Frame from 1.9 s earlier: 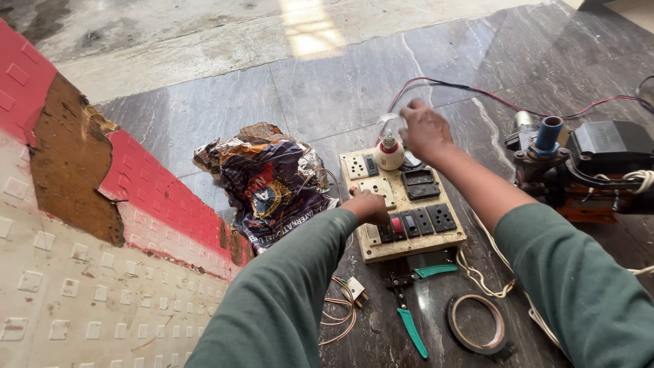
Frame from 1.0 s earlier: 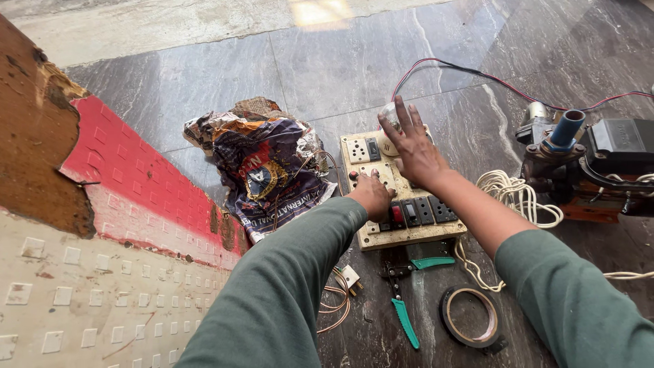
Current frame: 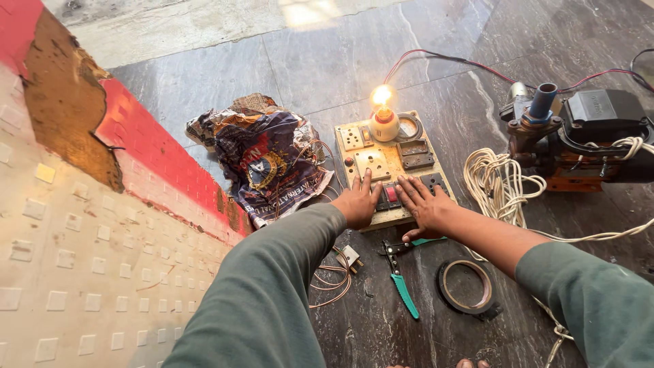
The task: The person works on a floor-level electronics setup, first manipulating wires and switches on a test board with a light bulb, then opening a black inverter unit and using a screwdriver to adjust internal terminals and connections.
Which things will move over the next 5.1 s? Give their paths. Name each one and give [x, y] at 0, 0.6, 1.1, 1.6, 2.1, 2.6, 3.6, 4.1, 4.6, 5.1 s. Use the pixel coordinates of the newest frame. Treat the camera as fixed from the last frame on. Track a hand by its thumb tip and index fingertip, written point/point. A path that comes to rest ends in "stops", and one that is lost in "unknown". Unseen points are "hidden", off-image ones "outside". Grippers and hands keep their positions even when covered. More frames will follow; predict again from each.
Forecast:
thin copper-coloured test lead with plug: [331, 276] [331, 276] [331, 276] [331, 276] [331, 276] [331, 276] [315, 234] [315, 229] [333, 260] [376, 240]
left hand: [364, 210]/[378, 180] [370, 227]/[377, 179] [363, 220]/[375, 173] [366, 205]/[378, 172] [349, 221]/[373, 184] [310, 203]/[328, 182] [283, 82]/[274, 117] [275, 170]/[267, 167] [286, 191]/[288, 183] [354, 231]/[337, 224]
right hand: [402, 241]/[397, 186] [399, 211]/[401, 182] [399, 208]/[397, 181] [406, 215]/[396, 177] [422, 226]/[398, 182] [416, 222]/[393, 184] [413, 226]/[395, 193] [362, 276]/[340, 238] [363, 274]/[353, 261] [455, 223]/[447, 210]

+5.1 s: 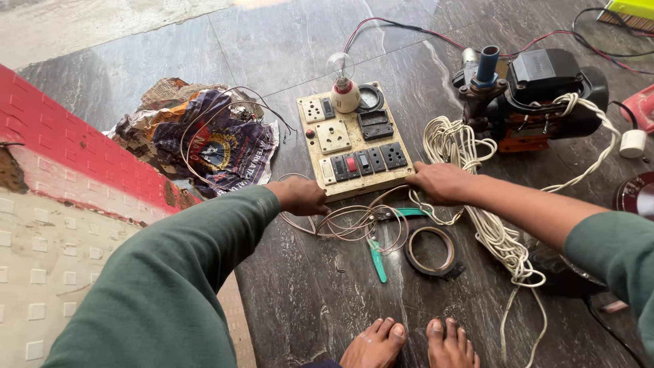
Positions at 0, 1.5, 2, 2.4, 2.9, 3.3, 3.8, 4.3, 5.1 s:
thin copper-coloured test lead with plug: [347, 220] [317, 198] [341, 196] [365, 228] [362, 226] [361, 227] [360, 226] [363, 221] [363, 220]
left hand: [327, 214]/[310, 209] [252, 90]/[248, 107] [373, 121]/[368, 127] [388, 133]/[391, 131] [372, 115]/[364, 112] [385, 119]/[382, 125] [381, 108]/[381, 116] [370, 95]/[376, 92] [373, 98]/[380, 95]
right hand: [424, 195]/[415, 183] [402, 157]/[393, 150] [408, 158]/[393, 133] [398, 121]/[389, 128] [386, 130]/[385, 135] [375, 139]/[374, 144] [387, 110]/[383, 118] [407, 87]/[403, 91] [408, 82]/[403, 86]

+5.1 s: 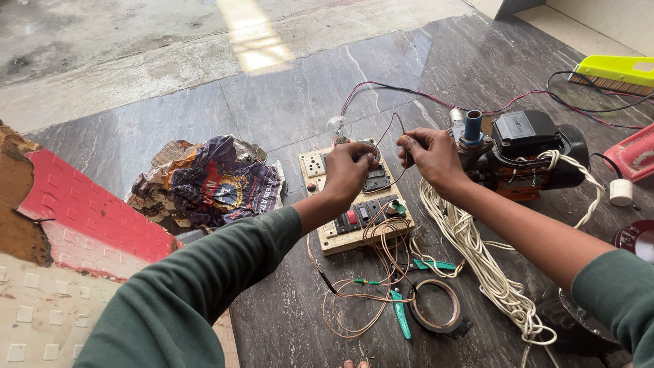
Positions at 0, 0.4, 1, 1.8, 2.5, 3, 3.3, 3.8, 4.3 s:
thin copper-coloured test lead with plug: [366, 276] [365, 277] [366, 279] [368, 286] [383, 285] stops
left hand: [371, 154]/[377, 151] [371, 152]/[375, 145] [342, 159]/[338, 155] [370, 201]/[362, 196] [368, 197]/[361, 195] [400, 195]/[396, 178] [431, 218]/[434, 218] [487, 225]/[499, 224] [553, 236]/[564, 242]
right hand: [402, 140]/[398, 143] [402, 137]/[397, 142] [367, 144]/[367, 156] [392, 215]/[401, 205] [376, 177]/[389, 175] [408, 199]/[409, 185] [447, 215]/[434, 178] [515, 229]/[503, 197] [579, 244]/[569, 202]

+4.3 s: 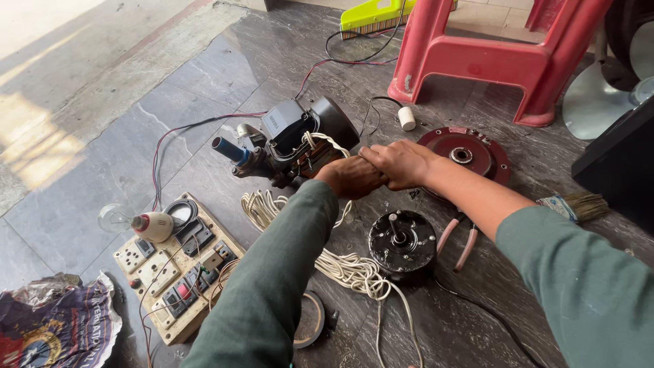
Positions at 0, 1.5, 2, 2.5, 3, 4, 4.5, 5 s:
black speaker cabinet: [621, 169] [621, 169] [621, 169] [621, 169] outside [651, 125] [636, 151] outside
left hand: [376, 181]/[387, 180] [553, 249]/[590, 252] [525, 221]/[551, 229] [587, 208]/[634, 211] [550, 205]/[573, 206] [562, 249]/[569, 234] [562, 260]/[560, 245] [551, 287]/[603, 308]
right hand: [390, 179]/[363, 151] [589, 268]/[583, 210] [556, 243]/[555, 190] outside outside [566, 193]/[587, 197] [628, 299]/[649, 275] outside

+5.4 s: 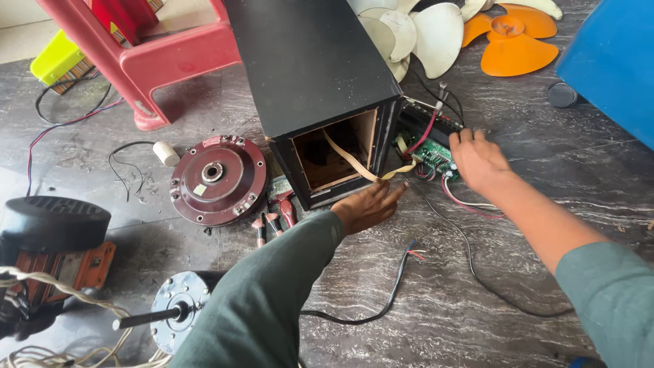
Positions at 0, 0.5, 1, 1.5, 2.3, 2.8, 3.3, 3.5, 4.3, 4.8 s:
black speaker cabinet: [317, 92] [317, 92] [317, 92] [317, 92] [317, 92] [317, 92] [317, 92] [317, 92] [317, 92] [329, 74]
black amplifier panel with green circuit board: [434, 143] [435, 202] [422, 210] [421, 221] [426, 218] [430, 221] [429, 197] [401, 190] [404, 197] [403, 203]
left hand: [377, 215]/[393, 202] [369, 252]/[401, 250] [383, 232]/[383, 214] [390, 210]/[384, 196] [360, 245]/[382, 227] [404, 234]/[392, 236] [392, 206]/[404, 210] [366, 183]/[378, 190] [343, 189]/[349, 171] [339, 192]/[340, 180]
right hand: [466, 156]/[463, 145] [441, 222]/[460, 216] [442, 184]/[453, 178] [406, 188]/[416, 158] [428, 187]/[445, 186] [434, 200]/[435, 211] [439, 201]/[453, 171] [421, 196]/[442, 156] [423, 183]/[423, 164] [424, 193]/[423, 187]

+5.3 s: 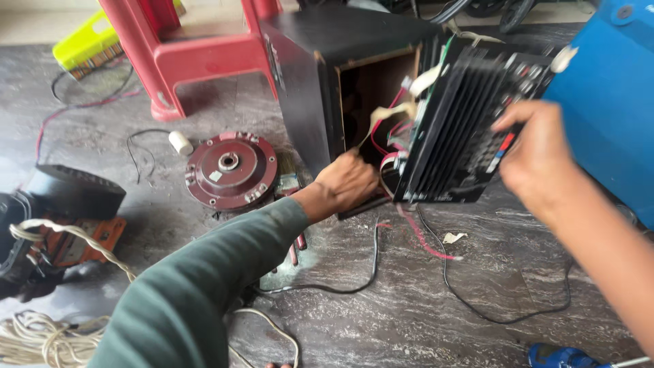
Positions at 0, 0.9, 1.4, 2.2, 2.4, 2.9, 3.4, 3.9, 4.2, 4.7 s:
black speaker cabinet: [353, 102] [387, 153] [390, 171] [390, 179] stops
black amplifier panel with green circuit board: [470, 123] outside outside [416, 63] [412, 70] [378, 95] [378, 83] [394, 83] [387, 83] [381, 91]
left hand: [368, 187]/[354, 189] [420, 151]/[402, 83] [410, 139]/[378, 141] outside outside [345, 6]/[335, 12] [357, 9]/[342, 10] [385, 16]/[366, 16] [380, 18]/[358, 12] [365, 24]/[344, 6]
right hand: [500, 117]/[505, 105] outside outside [443, 17]/[432, 25] [431, 20]/[424, 31] [360, 35]/[372, 23] [334, 96]/[369, 34] [375, 88]/[386, 45] [357, 80]/[377, 49] [334, 87]/[358, 36]

